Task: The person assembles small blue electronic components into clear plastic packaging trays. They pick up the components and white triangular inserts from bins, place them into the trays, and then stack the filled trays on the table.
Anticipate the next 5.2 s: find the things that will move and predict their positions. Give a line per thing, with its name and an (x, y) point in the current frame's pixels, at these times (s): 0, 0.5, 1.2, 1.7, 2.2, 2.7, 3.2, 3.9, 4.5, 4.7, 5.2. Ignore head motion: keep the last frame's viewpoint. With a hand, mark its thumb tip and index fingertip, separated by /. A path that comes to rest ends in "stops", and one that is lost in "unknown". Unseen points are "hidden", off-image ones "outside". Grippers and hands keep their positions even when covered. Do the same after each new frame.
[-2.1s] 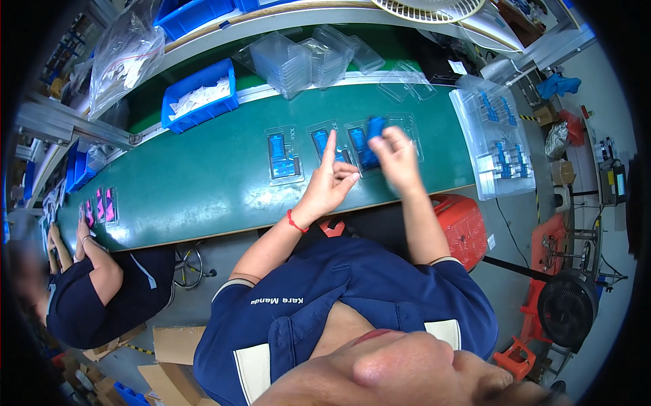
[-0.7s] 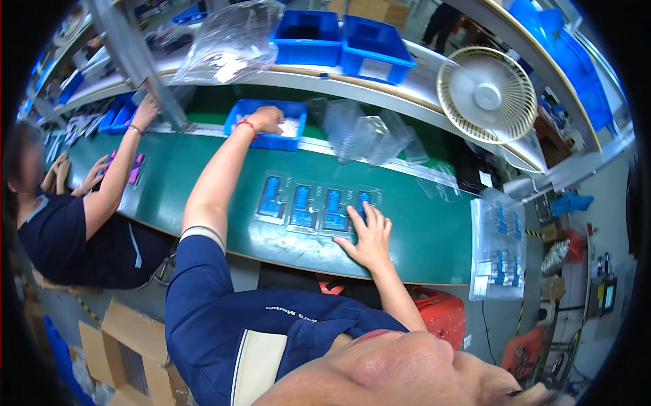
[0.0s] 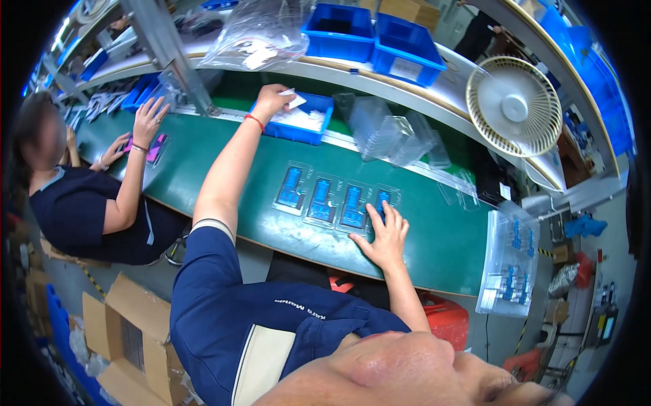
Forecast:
clear tray with blue component: (293, 188) (293, 188) (293, 188) (293, 188) (293, 188) (293, 188) (293, 188) (234, 170) (173, 147) stops
clear tray with blue component: (322, 199) (322, 199) (322, 199) (322, 199) (322, 199) (322, 199) (322, 199) (262, 182) (188, 152) stops
clear tray with blue component: (353, 206) (353, 206) (353, 206) (353, 206) (353, 206) (353, 206) (353, 206) (289, 188) (209, 154) stops
clear tray with blue component: (384, 208) (384, 208) (384, 208) (384, 208) (384, 208) (384, 208) (384, 208) (322, 188) (232, 152) stops
blue electronic component: (384, 205) (384, 205) (384, 205) (384, 205) (384, 205) (384, 205) (384, 205) (320, 183) (232, 147) stops
white triangular insert: (293, 99) (317, 167) (173, 151) stops
white triangular insert: (296, 100) (329, 173) (316, 205) (319, 205) (319, 205) (319, 205) (319, 205) (260, 188) (186, 160) stops
white triangular insert: hidden hidden hidden hidden (324, 128) (349, 205) (349, 210) (286, 194) (206, 158) stops
white triangular insert: hidden hidden hidden hidden (321, 129) (329, 175) (383, 207) (316, 196) (228, 161) (232, 154) (231, 157)
left hand: (295, 96)/(293, 94) (322, 171)/(323, 163) (286, 164)/(281, 149) (317, 119)/(307, 109) (318, 130)/(317, 124) (326, 178)/(328, 170) (311, 131)/(318, 128) (272, 191)/(262, 165) (180, 159)/(173, 139) (157, 158)/(152, 151) (151, 160)/(144, 156)
right hand: (353, 236)/(370, 206) (334, 191)/(343, 174) (319, 200)/(327, 186) (323, 198)/(326, 191) (336, 182)/(344, 172) (358, 203)/(356, 199) (390, 207)/(390, 205) (296, 220)/(297, 188) (223, 182)/(228, 147) (224, 201)/(219, 165) (225, 210)/(217, 177)

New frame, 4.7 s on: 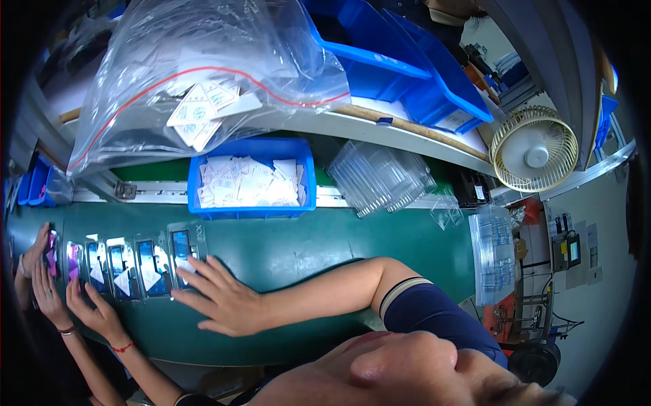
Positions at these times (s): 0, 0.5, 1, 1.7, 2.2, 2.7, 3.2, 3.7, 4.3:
large clear plastic tray: (493, 254) (493, 254) (493, 254) (492, 250) (497, 245) (521, 311) (440, 330) (434, 329) (433, 326)
left hand: (84, 286)/(73, 278) (78, 295)/(68, 293) (339, 328)/(344, 318) (365, 345)/(386, 322) (364, 341)/(384, 320) (356, 342)/(378, 320) (356, 337)/(370, 306) unknown
right hand: (205, 326)/(176, 290) (210, 333)/(181, 305) (365, 279)/(372, 256) (485, 259)/(495, 247) (503, 253)/(507, 239) (510, 309)/(518, 305) (447, 316)/(449, 317) (431, 313)/(436, 311) (430, 314)/(432, 317)

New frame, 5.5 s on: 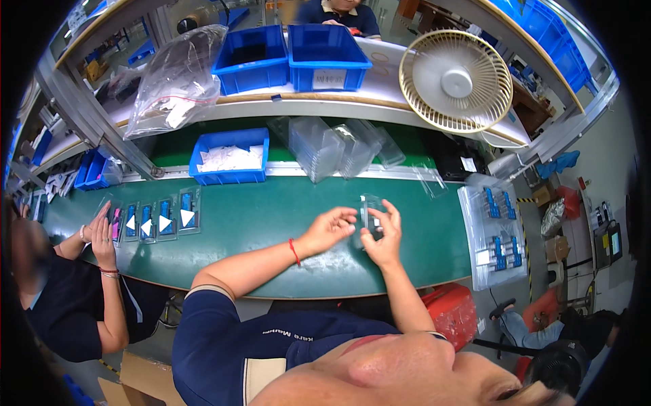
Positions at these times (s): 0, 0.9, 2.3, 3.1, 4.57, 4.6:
small empty clear tray: (371, 218) (388, 236) stops
small empty clear tray: (431, 182) (430, 208) (416, 226) (416, 226) (389, 230) (388, 229)
small empty clear tray: hidden (393, 150) (408, 153) (407, 158) (323, 226) (323, 226)
left hand: (352, 228)/(354, 216) (345, 224)/(337, 206) (370, 240)/(372, 237) (368, 233)/(369, 228) (296, 222)/(287, 216) (297, 220)/(288, 212)
right hand: (363, 232)/(370, 212) (427, 222)/(432, 224) (407, 169)/(424, 155) (398, 185)/(419, 166) (369, 268)/(394, 230) (362, 274)/(385, 233)

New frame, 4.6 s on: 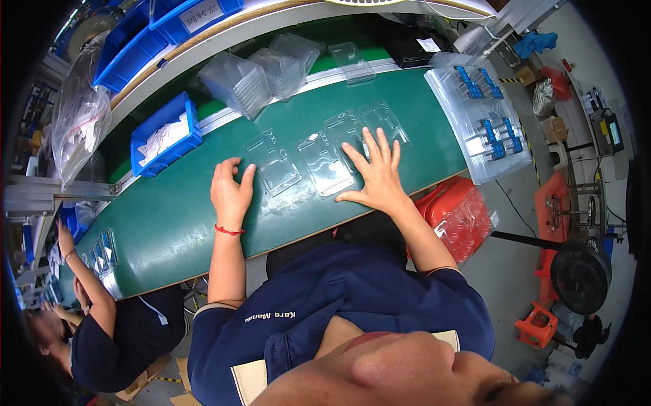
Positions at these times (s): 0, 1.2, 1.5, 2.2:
left hand: (249, 167)/(237, 163) (251, 165)/(243, 148) (252, 167)/(246, 152) (258, 167)/(254, 156)
right hand: (339, 197)/(347, 145) (501, 118)/(514, 127) (496, 117)/(508, 121) (481, 126)/(499, 133)

